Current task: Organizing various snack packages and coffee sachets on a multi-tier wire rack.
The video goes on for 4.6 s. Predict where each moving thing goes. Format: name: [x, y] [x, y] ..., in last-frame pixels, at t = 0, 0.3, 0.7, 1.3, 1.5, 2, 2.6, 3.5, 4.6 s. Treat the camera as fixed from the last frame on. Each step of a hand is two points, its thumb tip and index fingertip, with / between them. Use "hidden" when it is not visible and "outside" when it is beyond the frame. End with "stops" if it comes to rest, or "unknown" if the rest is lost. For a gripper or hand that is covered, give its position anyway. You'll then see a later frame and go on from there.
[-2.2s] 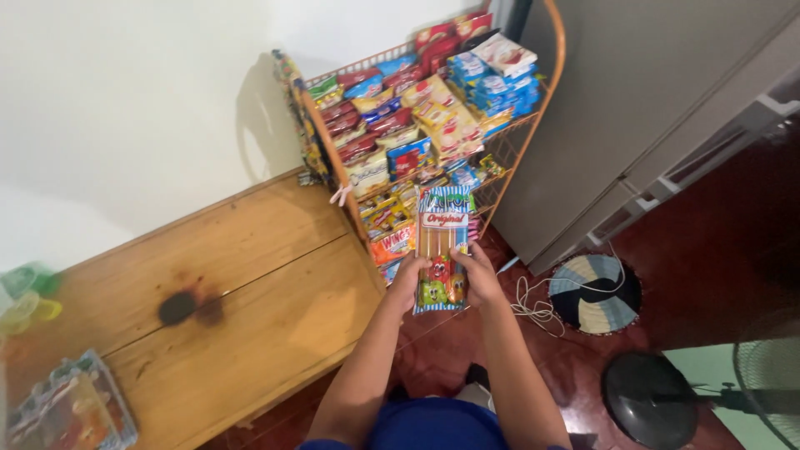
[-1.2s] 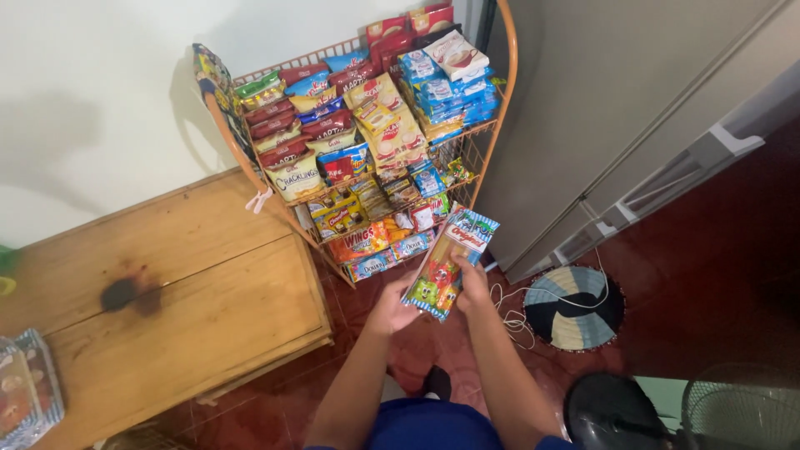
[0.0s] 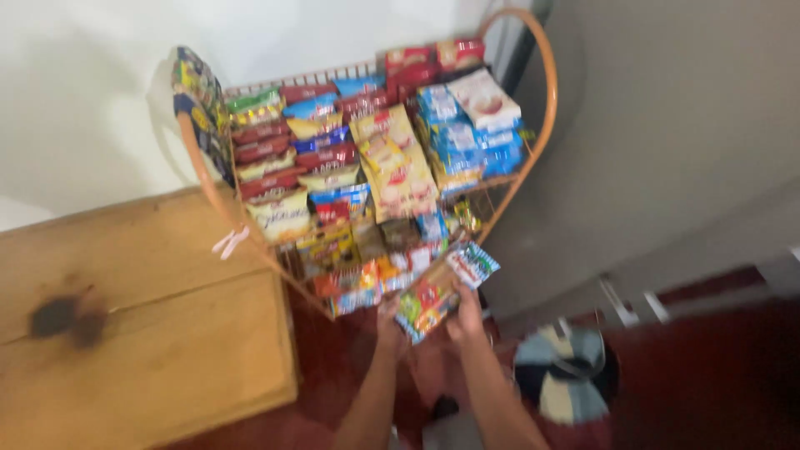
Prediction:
ice pop pack with striped ends: [445, 291] [439, 272] [437, 272] [438, 263] [439, 265] [425, 196] [424, 176] [424, 193] [419, 217]
brown coffee sachets: [400, 234] [400, 234] [400, 234] [400, 234] [400, 234] [394, 226] [393, 227] [394, 228] [391, 220]
left hand: [397, 302]/[401, 290] [415, 283]/[413, 272] [412, 278]/[396, 252] [428, 265]/[407, 241] [424, 277]/[413, 247] [405, 233]/[386, 222] [409, 242]/[395, 229] [411, 243]/[396, 231] [402, 234]/[386, 222]
right hand: [454, 280]/[455, 269] [453, 271]/[454, 257] [451, 262]/[450, 247] [443, 248]/[451, 232] [443, 247]/[448, 232] [427, 184]/[428, 176] [420, 165]/[428, 157] [403, 185]/[418, 169] [398, 221]/[401, 216]

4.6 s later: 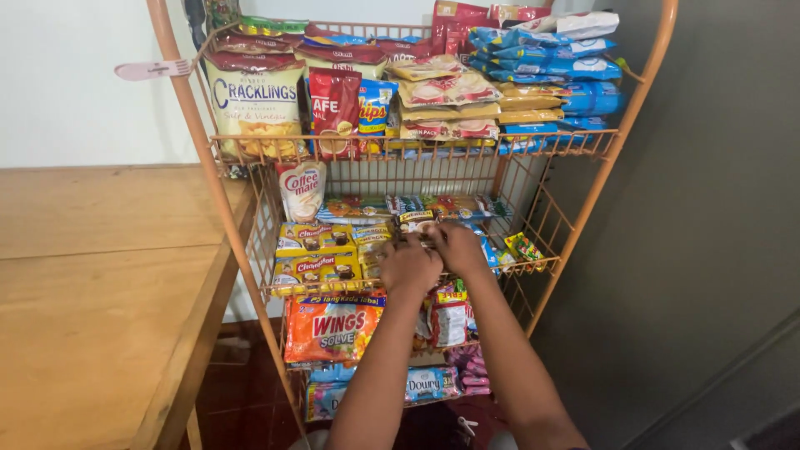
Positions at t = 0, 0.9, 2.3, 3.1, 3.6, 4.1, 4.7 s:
brown coffee sachets: [418, 229] [426, 225] [429, 214] stops
left hand: [431, 251]/[410, 236] [421, 236]/[419, 215] outside unknown
right hand: [429, 230]/[433, 230] [434, 235]/[444, 217] outside unknown

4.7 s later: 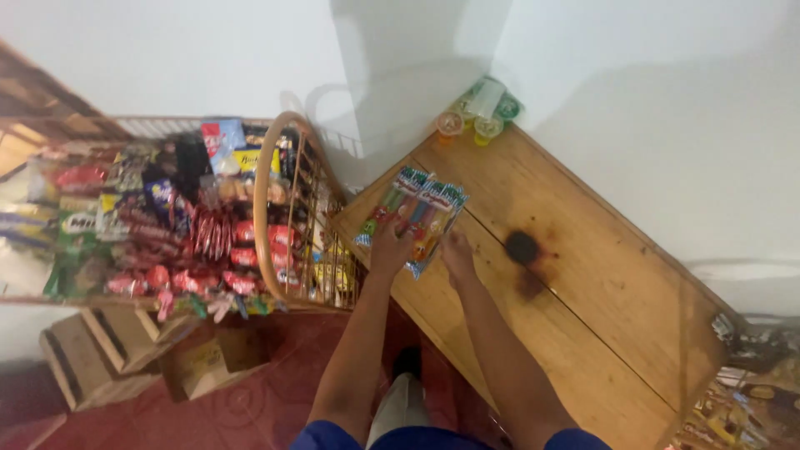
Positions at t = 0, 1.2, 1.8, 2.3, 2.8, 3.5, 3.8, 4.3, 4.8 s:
ice pop pack with striped ends: [421, 222] [505, 289] [582, 403] outside outside outside outside outside outside
left hand: [412, 234]/[401, 221] [507, 276]/[511, 268] [640, 449]/[648, 443] outside outside outside outside outside outside
right hand: [441, 236]/[439, 239] [509, 288]/[524, 277] outside/[646, 449] outside outside outside outside outside outside

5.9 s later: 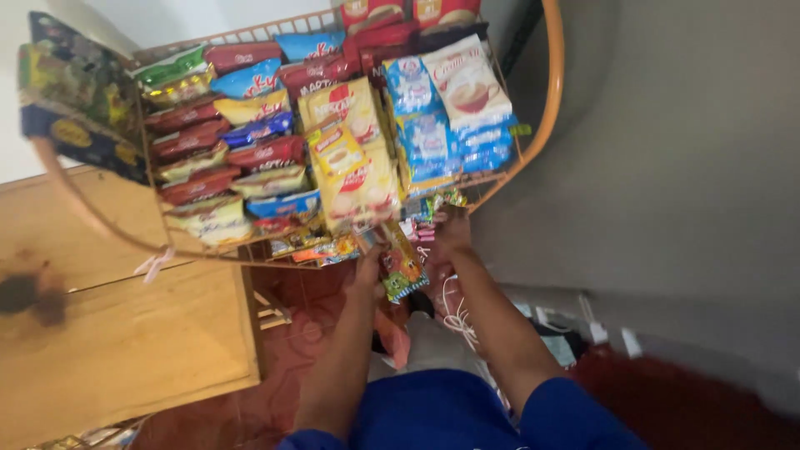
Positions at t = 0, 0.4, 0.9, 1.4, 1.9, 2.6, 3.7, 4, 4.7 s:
ice pop pack with striped ends: [396, 256] [410, 260] [385, 254] [352, 305] [385, 368] [420, 367] [399, 378] [350, 428] [216, 444]
small yellow-green sachets: [448, 202] [446, 202] [445, 202] [455, 298] [473, 376] [447, 373] [433, 357] [409, 360] [322, 315]
left hand: [386, 246]/[387, 242] [392, 245]/[391, 241] [375, 246]/[373, 236] [353, 310]/[354, 295] [387, 377]/[387, 356] [423, 371]/[422, 361] [400, 383]/[404, 371] [352, 436]/[360, 411] outside/[230, 422]
right hand: [442, 220]/[445, 203] [436, 193]/[444, 174] [443, 198]/[459, 180] [469, 282]/[461, 281] [500, 368]/[480, 372] [454, 362]/[449, 359] [426, 359]/[431, 355] [395, 391]/[397, 380] [278, 373]/[280, 365]

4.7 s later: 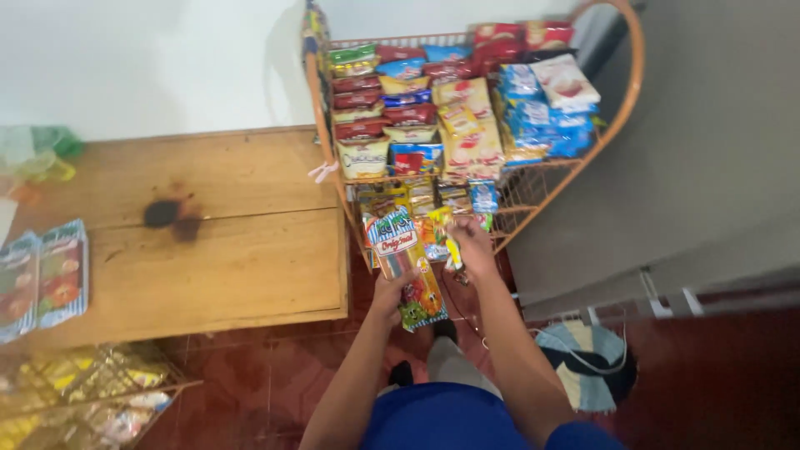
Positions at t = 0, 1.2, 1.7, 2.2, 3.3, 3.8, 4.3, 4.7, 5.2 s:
ice pop pack with striped ends: [406, 266] [368, 252] [349, 249] [352, 234] [482, 256] [551, 230] [543, 218] [548, 210] [530, 194]
small yellow-green sachets: [445, 234] [364, 98] [365, 114] [389, 117] stops
left hand: [418, 273]/[412, 259] [378, 235]/[365, 230] [360, 235]/[349, 230] [365, 225]/[354, 216] [478, 257]/[467, 249] [558, 250]/[548, 228] [559, 234]/[545, 212] [548, 220]/[537, 211] [533, 252]/[532, 240]
right hand: [451, 227]/[450, 225] [354, 75]/[352, 70] [371, 59]/[375, 70] [406, 114]/[421, 92] [496, 239]/[488, 236] [579, 237]/[578, 222] [569, 232]/[569, 222] [564, 221]/[570, 216] [544, 242]/[542, 242]

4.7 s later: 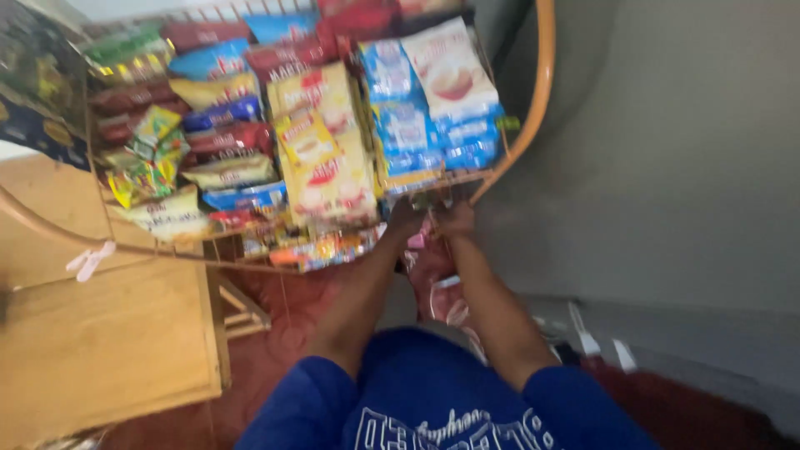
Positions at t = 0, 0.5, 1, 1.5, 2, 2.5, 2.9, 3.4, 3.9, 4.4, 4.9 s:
ice pop pack with striped ends: [431, 200] [411, 184] stops
ice pop pack with striped ends: outside outside outside outside outside outside outside outside outside outside [142, 441]
ice pop pack with striped ends: outside outside outside outside outside outside outside outside outside outside [168, 368]
left hand: [423, 219]/[413, 207] [389, 271]/[389, 256] [195, 331]/[193, 316] outside outside outside outside outside outside outside outside/[134, 412]
right hand: [433, 223]/[442, 215] [404, 256]/[404, 254] [206, 320]/[205, 315] outside outside outside outside outside outside outside outside/[152, 438]

